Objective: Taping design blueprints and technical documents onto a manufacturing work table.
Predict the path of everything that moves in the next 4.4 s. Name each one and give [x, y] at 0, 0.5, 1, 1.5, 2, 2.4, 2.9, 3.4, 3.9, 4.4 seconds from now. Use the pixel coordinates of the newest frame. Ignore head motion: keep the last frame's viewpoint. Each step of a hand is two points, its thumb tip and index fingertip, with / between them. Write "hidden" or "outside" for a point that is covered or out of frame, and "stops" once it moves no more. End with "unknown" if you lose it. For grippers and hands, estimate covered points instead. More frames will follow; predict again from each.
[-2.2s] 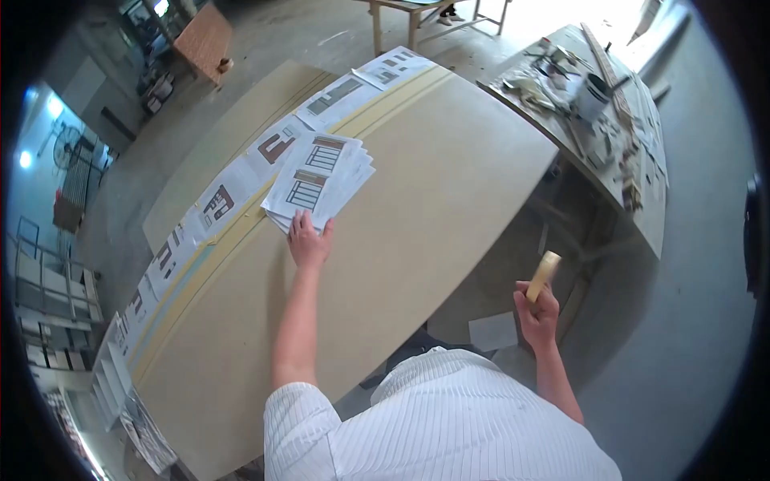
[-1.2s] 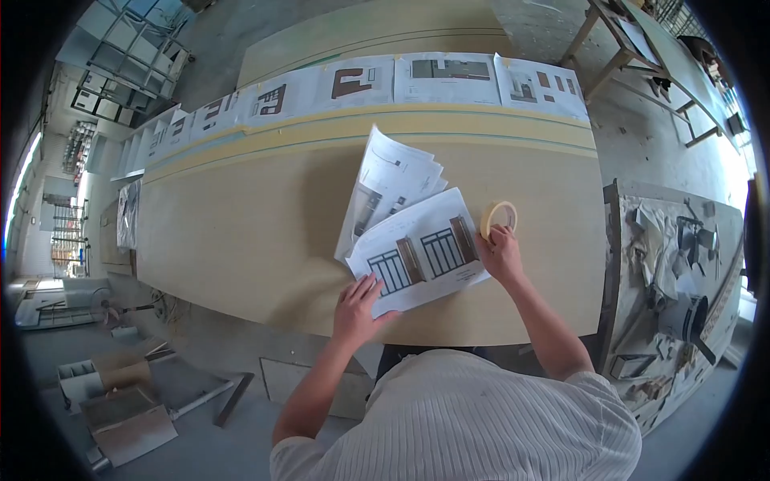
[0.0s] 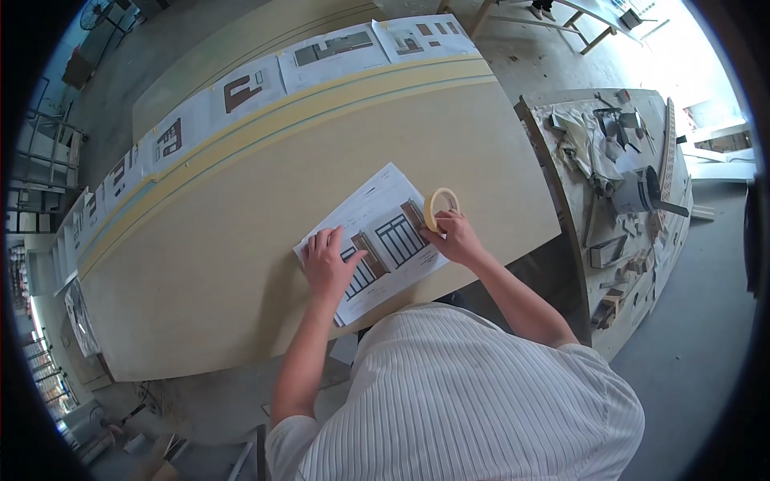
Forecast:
roll of yellow masking tape: [442, 210] [447, 207] [446, 217] [461, 214] [452, 208] [448, 213] [433, 217] [441, 215] [433, 224] [428, 221]
blueprint sheet with black window frame drawings: [373, 249] [375, 246] [371, 249] [367, 256] [354, 259] [353, 250] [361, 249] [362, 250] [360, 252] [349, 251]
left hand: [357, 252]/[340, 230] [360, 248]/[351, 237] [422, 274]/[409, 250] [428, 269]/[425, 269] [387, 247]/[370, 264] [379, 253]/[369, 268] [402, 258]/[397, 260] [408, 258]/[406, 261] [424, 261]/[406, 266] [388, 264]/[383, 268]
right hand: [425, 232]/[430, 227] [431, 225]/[433, 226] [435, 237]/[433, 230] [441, 232]/[440, 227] [436, 224]/[433, 221] [429, 235]/[434, 232] [418, 234]/[418, 226] [425, 232]/[421, 217] [418, 241]/[413, 226] [421, 245]/[421, 230]

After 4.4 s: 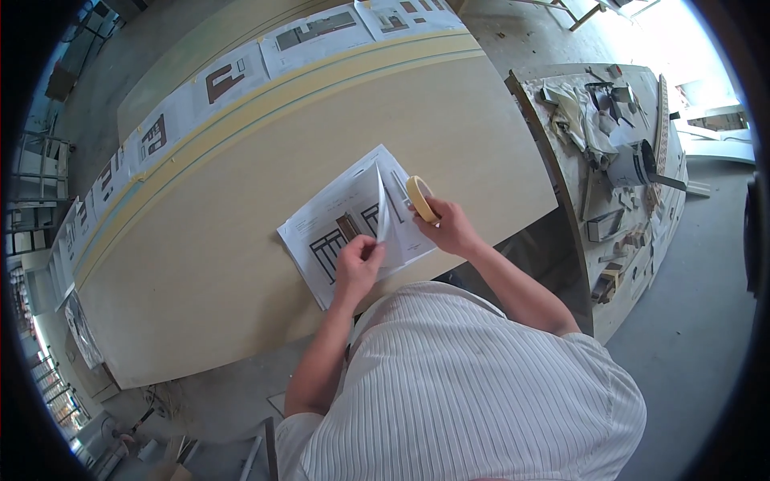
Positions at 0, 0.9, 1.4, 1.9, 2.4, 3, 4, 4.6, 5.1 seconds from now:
roll of yellow masking tape: [422, 200] hidden hidden hidden hidden [404, 199] stops
blueprint sheet with black window frame drawings: [343, 234] [332, 244] [344, 226] [363, 221] [443, 166] [451, 136] [436, 109] [442, 102] [449, 101]
stack of blueprint sheets: [373, 220] [373, 220] [373, 220] [373, 220] [352, 219] [358, 216] stops
left hand: [383, 245]/[379, 250] [376, 255]/[367, 247] [293, 251]/[279, 236] [298, 229]/[294, 235] [298, 212]/[293, 228] [451, 151]/[430, 129] [433, 101]/[416, 81] stops
right hand: [417, 224]/[415, 209] [387, 195]/[375, 186] [392, 156]/[392, 166] [416, 166]/[417, 173] [499, 123]/[495, 126] [502, 121]/[501, 123] unknown

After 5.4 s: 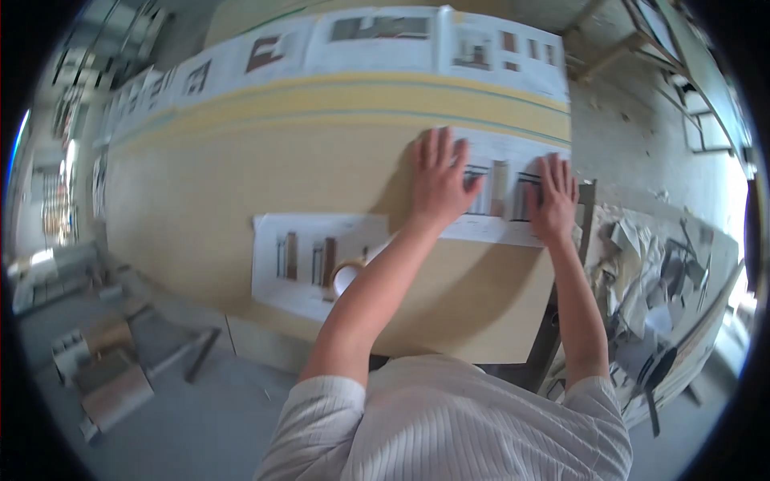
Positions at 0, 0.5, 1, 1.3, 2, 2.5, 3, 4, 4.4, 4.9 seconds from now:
roll of yellow masking tape: [348, 280] [348, 280] [379, 289] [516, 295] [402, 176] [243, 195] [159, 221] [114, 201] [112, 193] [109, 188]
blueprint sheet with black window frame drawings: [496, 189] [549, 208] [508, 186] [496, 191] [430, 154] [265, 171] [166, 200] [126, 194] [122, 190] [122, 185]
stack of blueprint sheets: [315, 262] [315, 262] [315, 262] [315, 262] [315, 262] [275, 260] [197, 244] [137, 220] stops
left hand: [476, 178]/[460, 140] [344, 266]/[335, 250] [367, 280]/[371, 271] [506, 270]/[520, 257] [394, 159]/[391, 137] [238, 184]/[236, 168] [156, 216]/[155, 208] [115, 194]/[116, 189] [111, 192]/[113, 183] [112, 187]/[111, 179]
right hand: [530, 185]/[542, 158] [544, 181]/[548, 161] [509, 196]/[528, 175] [488, 199]/[513, 168] [449, 274]/[448, 246] [308, 293]/[294, 268] [216, 261]/[209, 245] [123, 216]/[125, 206] [120, 192]/[124, 191] [113, 185]/[116, 185]

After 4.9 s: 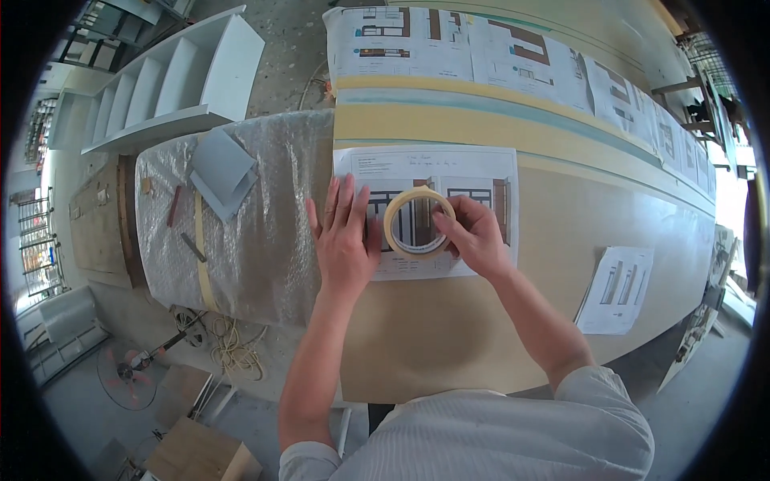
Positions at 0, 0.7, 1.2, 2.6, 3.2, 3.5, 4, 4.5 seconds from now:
roll of yellow masking tape: [419, 222] [430, 192] [429, 181] [379, 219] [403, 169] [391, 151] [396, 131] [368, 139]
left hand: [376, 217]/[365, 187] [371, 203]/[356, 171] [368, 204]/[351, 170] [324, 193]/[339, 193] [299, 161]/[311, 160] [316, 161]/[311, 147] [346, 165]/[335, 163] [347, 166]/[324, 160]
right hand: [438, 213]/[436, 215] [438, 195]/[437, 183] [432, 192]/[433, 181] [401, 277]/[394, 231] [412, 188]/[408, 165] [434, 146]/[408, 137] [431, 122]/[402, 119] [373, 140]/[370, 123]

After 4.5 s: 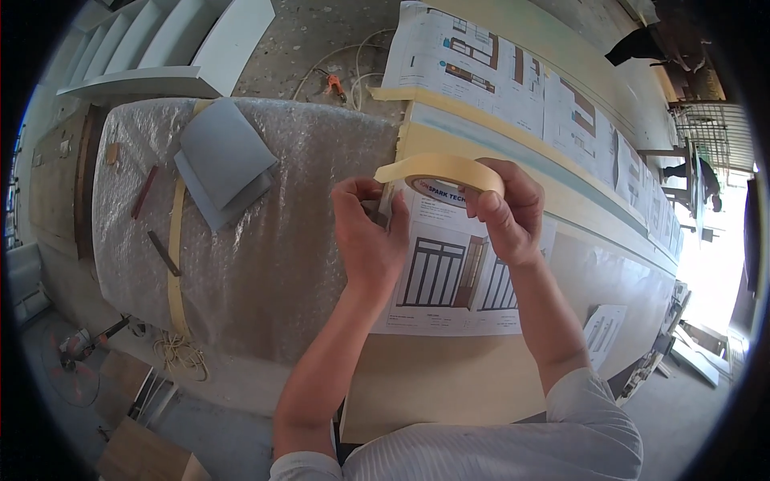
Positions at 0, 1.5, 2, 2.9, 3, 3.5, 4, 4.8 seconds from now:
roll of yellow masking tape: [451, 180] [436, 169] [472, 206] [391, 123] [377, 119] [445, 164] [470, 184] [473, 202]
left hand: [398, 197]/[373, 183] [398, 198]/[382, 174] [398, 199]/[394, 180] [383, 198]/[381, 189] [384, 198]/[385, 191] [391, 204]/[392, 197] [391, 206]/[392, 203] [392, 204]/[399, 181]
right hand: [490, 198]/[467, 165] [428, 184]/[425, 159] [470, 234]/[464, 191] [384, 140]/[383, 137] [368, 135]/[371, 134] [437, 181]/[425, 173] [479, 199]/[464, 173] [479, 220]/[470, 189]

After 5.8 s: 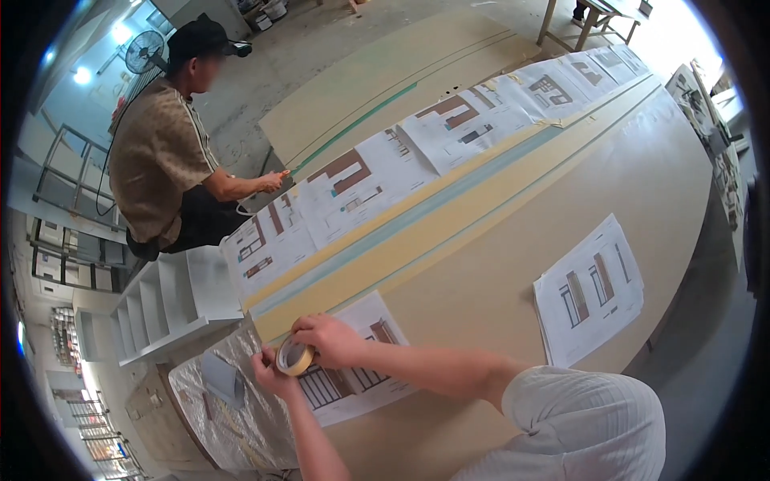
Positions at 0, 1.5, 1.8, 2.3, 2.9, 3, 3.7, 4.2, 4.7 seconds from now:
left hand: [266, 344]/[270, 356] [272, 350]/[268, 352] [264, 343]/[267, 350] [263, 344]/[267, 351] [262, 344]/[267, 352] [262, 344]/[268, 352] [262, 344]/[269, 354] [270, 351]/[269, 352] [240, 385]/[215, 380]

